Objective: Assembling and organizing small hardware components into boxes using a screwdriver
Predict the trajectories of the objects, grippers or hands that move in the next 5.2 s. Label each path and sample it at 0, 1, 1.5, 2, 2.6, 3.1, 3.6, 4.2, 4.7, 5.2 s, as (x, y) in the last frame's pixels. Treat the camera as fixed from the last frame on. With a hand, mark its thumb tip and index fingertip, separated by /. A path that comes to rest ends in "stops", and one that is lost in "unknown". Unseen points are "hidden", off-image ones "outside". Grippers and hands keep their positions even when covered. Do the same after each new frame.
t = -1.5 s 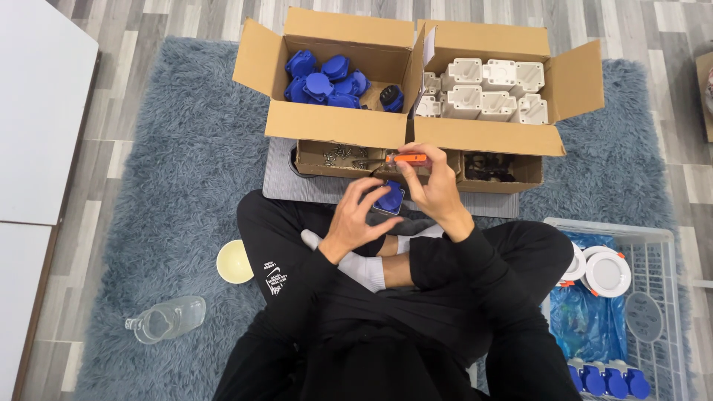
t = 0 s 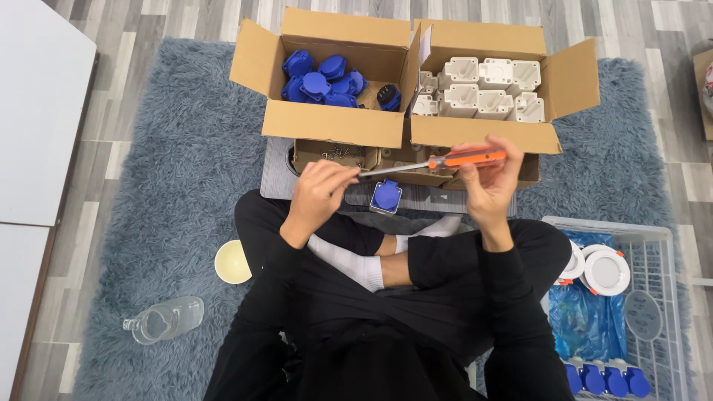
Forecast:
orange-handled screwdriver: (439, 163) (340, 192) (331, 177) (341, 168) (344, 163) (353, 162) (367, 170) (371, 173) stops
left hand: (355, 176)/(360, 170) (348, 192)/(330, 157) (337, 178)/(304, 142) (348, 169)/(318, 132) (353, 165)/(327, 128) (363, 168)/(344, 134) (377, 175)/(369, 142) (370, 173)/(382, 151) (371, 177)/(383, 151) (375, 179)/(384, 153)
right hand: (464, 160)/(489, 136) (378, 206)/(389, 176) (370, 206)/(380, 189) stops

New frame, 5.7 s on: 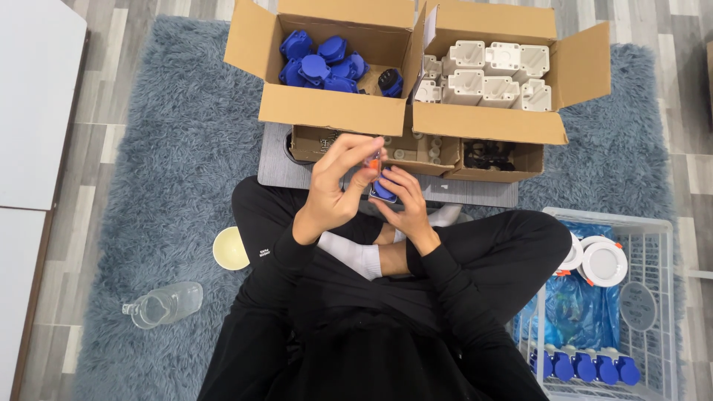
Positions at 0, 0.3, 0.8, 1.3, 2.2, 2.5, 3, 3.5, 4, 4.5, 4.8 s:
left hand: (378, 170)/(386, 140) (387, 176)/(387, 145) (387, 180)/(386, 144) (389, 182)/(387, 148) (379, 175)/(389, 147) (385, 174)/(386, 141) (387, 175)/(391, 146) (390, 176)/(385, 141) (378, 175)/(388, 142) (378, 173)/(387, 141) (389, 180)/(389, 148)

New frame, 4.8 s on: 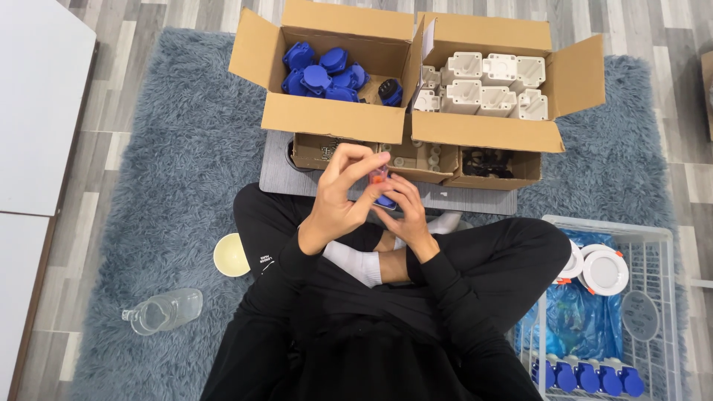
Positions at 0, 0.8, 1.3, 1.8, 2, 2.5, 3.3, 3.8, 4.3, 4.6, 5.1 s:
orange-handled screwdriver: (379, 176) (379, 178) (378, 177) (382, 173) (384, 175) (302, 139) (317, 145) (291, 159) (298, 173) (299, 173) (305, 170)
left hand: (390, 185)/(390, 154) (387, 187)/(390, 156) (391, 189)/(386, 154) (390, 186)/(393, 145) (388, 184)/(396, 148) (319, 145)/(277, 118) (327, 144)/(300, 126) (290, 158)/(213, 143) (299, 173)/(221, 153) (298, 172)/(218, 152) (305, 171)/(229, 144)
right hand: (371, 204)/(382, 190) (372, 205)/(381, 189) (372, 205)/(382, 190) (372, 204)/(382, 189) (372, 204)/(382, 188) (382, 209)/(381, 184) (372, 206)/(380, 183) (374, 186)/(381, 161) (380, 181)/(378, 170) (384, 183)/(385, 175) (384, 194)/(387, 188)

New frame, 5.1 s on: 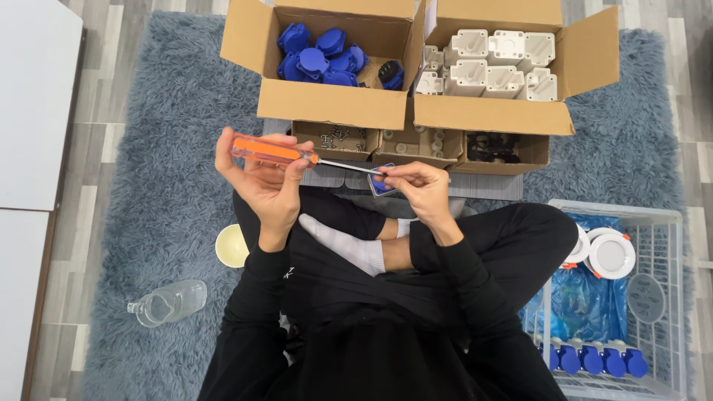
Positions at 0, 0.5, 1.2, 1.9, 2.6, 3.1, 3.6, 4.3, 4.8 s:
orange-handled screwdriver: (303, 158) (304, 163) (331, 164) (358, 166) (373, 174) (373, 177) stops
left hand: (303, 159)/(221, 132) (311, 165)/(234, 129) (344, 170)/(296, 128) (371, 174)/(349, 138) (367, 171)/(386, 149) (369, 175)/(385, 149) (373, 181)/(386, 153) (370, 182)/(386, 155) (374, 179)/(391, 159)
right hand: (386, 179)/(389, 173) (382, 193)/(386, 170) (374, 191)/(382, 172) stops

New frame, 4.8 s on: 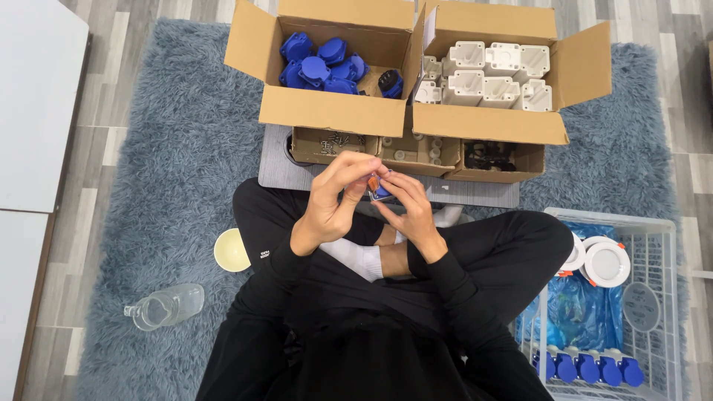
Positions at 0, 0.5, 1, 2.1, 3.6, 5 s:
left hand: (368, 180)/(385, 161) (378, 185)/(387, 160) (370, 182)/(385, 159) (372, 183)/(388, 161) (385, 190)/(383, 161) (380, 182)/(377, 150)

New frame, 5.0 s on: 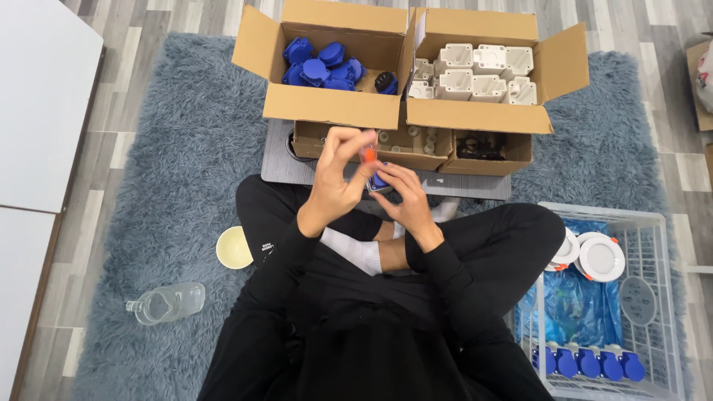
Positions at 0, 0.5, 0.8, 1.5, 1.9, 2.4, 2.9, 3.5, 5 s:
orange-handled screwdriver: (369, 155) (372, 168) (367, 188) (391, 318) (379, 306) stops
white socket box with blue cap: (379, 180) (380, 179) (379, 178) (383, 180) (403, 239) (385, 268) (386, 267) (393, 265) (396, 269)
left hand: (379, 163)/(376, 131) (377, 166)/(373, 126) (376, 179)/(368, 141) (395, 317)/(417, 300) (392, 276)/(398, 265) (380, 262)/(385, 238) (370, 256)/(387, 245) (386, 286)/(389, 246) (386, 287)/(388, 247)
right hand: (370, 191)/(377, 172) (370, 192)/(377, 173) (370, 191)/(379, 172) (371, 190)/(392, 162) (400, 254)/(413, 220) (381, 297)/(395, 251) (388, 289)/(398, 258) (393, 284)/(402, 250) (392, 290)/(404, 246)

